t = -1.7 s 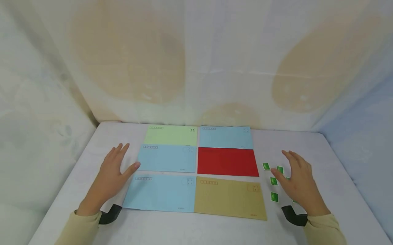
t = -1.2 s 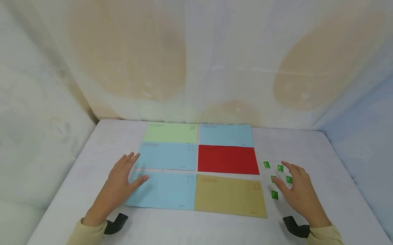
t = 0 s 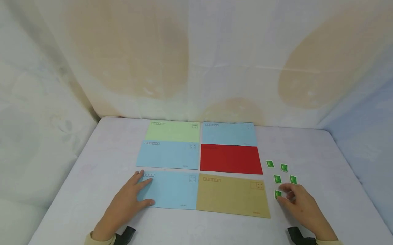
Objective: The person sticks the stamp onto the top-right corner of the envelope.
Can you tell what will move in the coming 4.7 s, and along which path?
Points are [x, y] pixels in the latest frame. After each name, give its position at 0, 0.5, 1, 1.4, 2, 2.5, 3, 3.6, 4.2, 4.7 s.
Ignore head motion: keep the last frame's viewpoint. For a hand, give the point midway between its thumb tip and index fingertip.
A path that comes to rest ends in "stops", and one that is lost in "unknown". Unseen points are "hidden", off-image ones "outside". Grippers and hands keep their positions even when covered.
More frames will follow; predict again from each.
green postage stamp: [278, 195] [278, 195] [279, 196] [279, 196] [280, 190] [273, 182] [261, 179] [249, 176] [233, 174] [220, 172]
right hand: [283, 194] [283, 195] [284, 195] [286, 194] [286, 186] [279, 180] [268, 176] [255, 174] [237, 172] [224, 171]

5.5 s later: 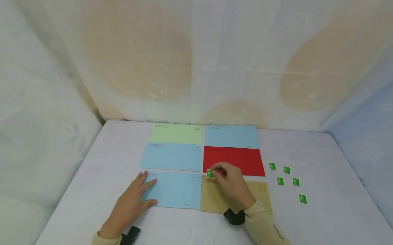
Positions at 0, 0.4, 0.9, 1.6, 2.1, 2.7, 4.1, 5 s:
green postage stamp: [210, 174] [204, 175] [197, 176] [188, 177] stops
right hand: [214, 173] [208, 174] [200, 175] [192, 175] stops

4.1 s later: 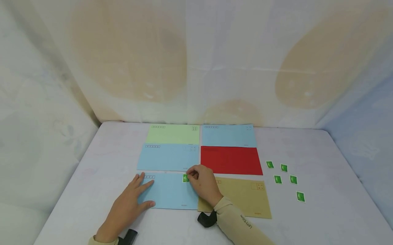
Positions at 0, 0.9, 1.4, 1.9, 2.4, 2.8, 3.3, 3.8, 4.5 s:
right hand: [190, 175] [190, 176] [190, 176] [190, 176] [189, 175] [190, 174] [190, 173] [196, 171] [225, 166]

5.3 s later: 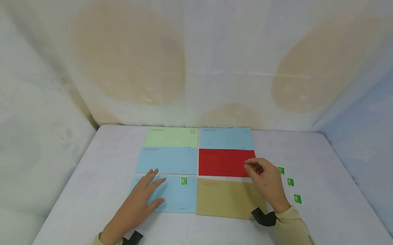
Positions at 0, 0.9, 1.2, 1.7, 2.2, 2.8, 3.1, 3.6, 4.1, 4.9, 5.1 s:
left hand: [167, 191] [195, 191] [203, 194] [212, 196] [217, 201] stops
right hand: [249, 166] [273, 165] [277, 164] [282, 167] [281, 174] [281, 178] [281, 180] [281, 180] [282, 182] [284, 178] [284, 178]

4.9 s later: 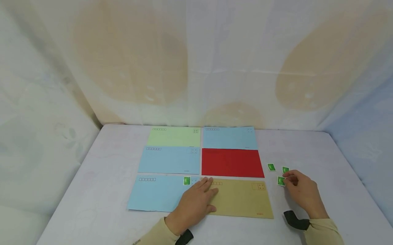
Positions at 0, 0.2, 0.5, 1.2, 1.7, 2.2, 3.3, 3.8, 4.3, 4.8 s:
green postage stamp: [281, 181] [281, 180] [280, 180] [276, 179] [274, 178] [269, 179] [264, 180] [262, 181] [260, 182] [258, 183]
right hand: [289, 179] [288, 178] [287, 177] [284, 176] [281, 176] [276, 177] [271, 178] [269, 179] [266, 180] [264, 180]

